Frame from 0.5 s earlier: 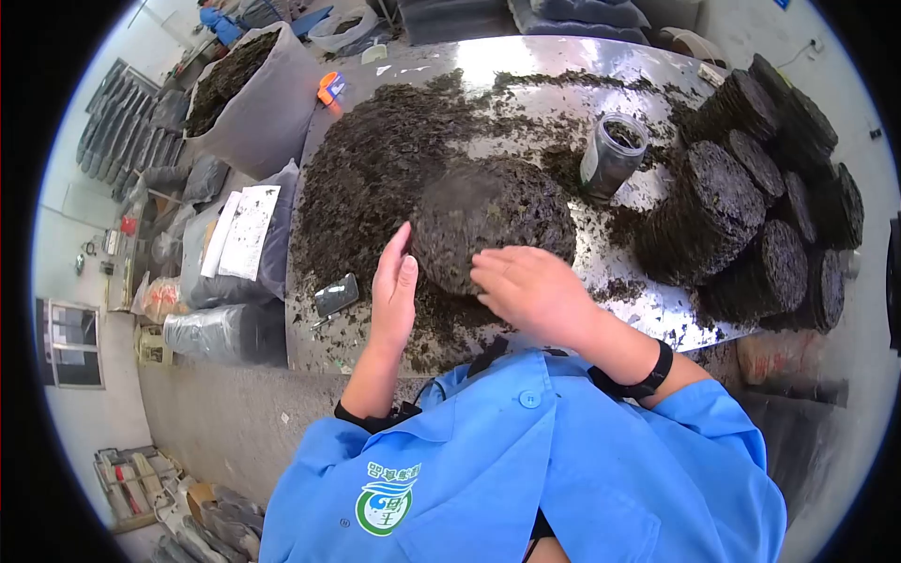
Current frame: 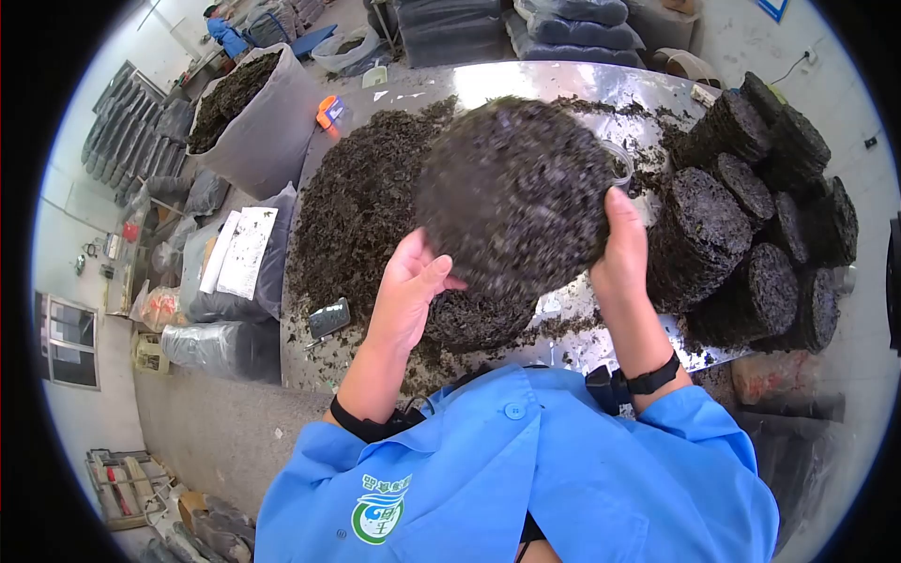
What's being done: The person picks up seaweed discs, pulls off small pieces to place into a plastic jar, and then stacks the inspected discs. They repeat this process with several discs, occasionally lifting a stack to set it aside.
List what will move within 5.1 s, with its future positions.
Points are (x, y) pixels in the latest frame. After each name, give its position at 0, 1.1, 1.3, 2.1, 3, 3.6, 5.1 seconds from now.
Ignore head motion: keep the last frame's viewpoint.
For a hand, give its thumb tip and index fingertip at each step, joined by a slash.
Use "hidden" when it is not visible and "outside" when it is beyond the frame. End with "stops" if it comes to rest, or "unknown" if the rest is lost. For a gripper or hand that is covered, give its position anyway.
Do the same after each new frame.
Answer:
dark round seaweed disc: (514, 194) (540, 280) (540, 280) hidden hidden hidden hidden
dark round seaweed disc: (481, 298) (463, 266) (463, 265) (456, 239) (561, 273) stops
dark round seaweed disc: hidden hidden hidden hidden (468, 264) (475, 229) (474, 280)
left hand: (445, 255)/(449, 223) (472, 348)/(473, 302) (466, 342)/(471, 300) (385, 270)/(397, 256) (458, 338)/(461, 293) (383, 271)/(405, 250) (467, 358)/(475, 315)
right hand: (613, 189)/(597, 182) (571, 259)/(570, 239) (529, 258)/(532, 229) (522, 245)/(514, 225) (569, 260)/(574, 233) (543, 240)/(539, 226) (509, 206)/(512, 207)

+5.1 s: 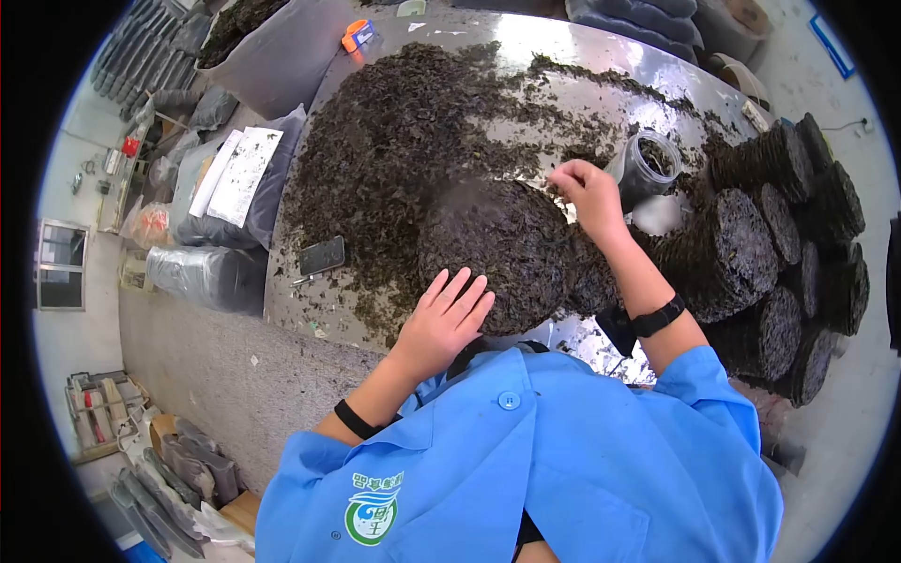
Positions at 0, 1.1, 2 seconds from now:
dark round seaweed disc: (496, 255) (428, 151) (654, 244)
left hand: (470, 339)/(491, 297) (346, 208)/(360, 186) (479, 332)/(492, 276)
right hand: (551, 180)/(552, 181) (565, 150)/(564, 116) (686, 281)/(682, 267)

